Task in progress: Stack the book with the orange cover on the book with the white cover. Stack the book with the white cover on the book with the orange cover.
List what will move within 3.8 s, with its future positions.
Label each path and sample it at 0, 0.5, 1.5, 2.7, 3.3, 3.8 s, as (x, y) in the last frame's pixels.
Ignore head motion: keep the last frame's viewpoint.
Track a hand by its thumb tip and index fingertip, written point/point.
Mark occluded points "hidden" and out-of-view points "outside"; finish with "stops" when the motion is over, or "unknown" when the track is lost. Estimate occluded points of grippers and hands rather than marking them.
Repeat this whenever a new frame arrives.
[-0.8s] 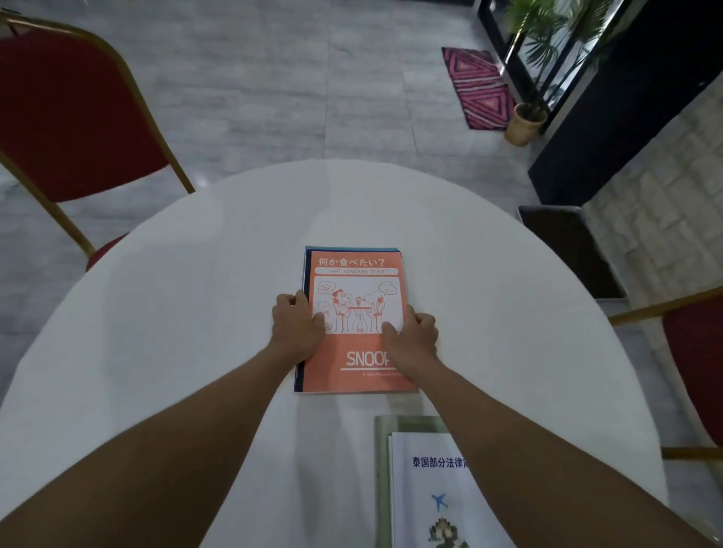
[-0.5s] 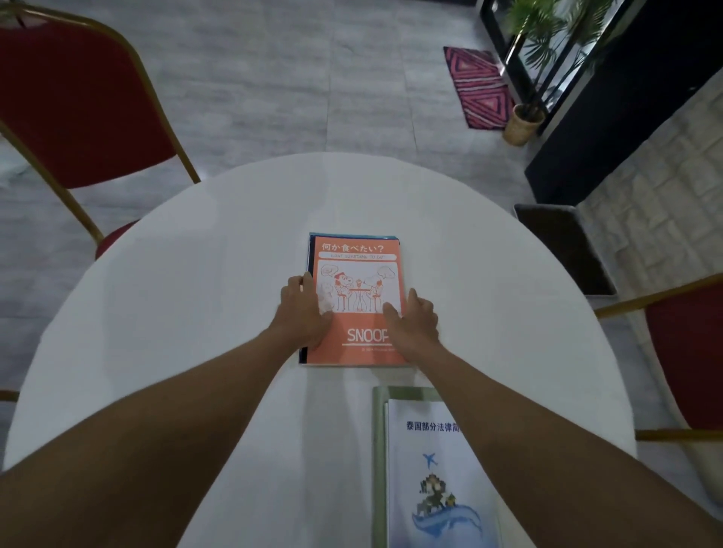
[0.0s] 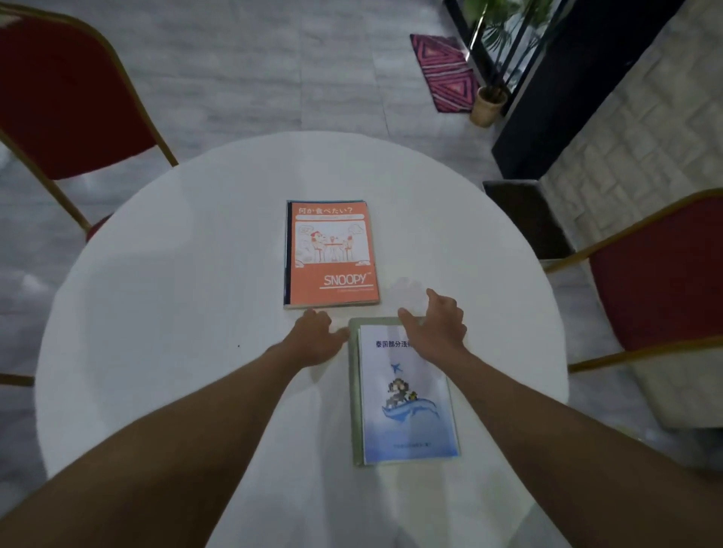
white-covered book bundled with a green book: (403, 391) (396, 383) (353, 285) (332, 260) (332, 273) (332, 269)
left hand: (347, 327)/(326, 328) (371, 374)/(348, 371) (330, 268)/(311, 263) (301, 236)/(293, 225) (302, 253)/(296, 241) (306, 233)/(294, 218)
right hand: (401, 308)/(429, 292) (407, 372)/(439, 365) (374, 274)/(382, 265) (353, 237)/(371, 228) (355, 252)/(367, 242) (350, 243)/(367, 227)

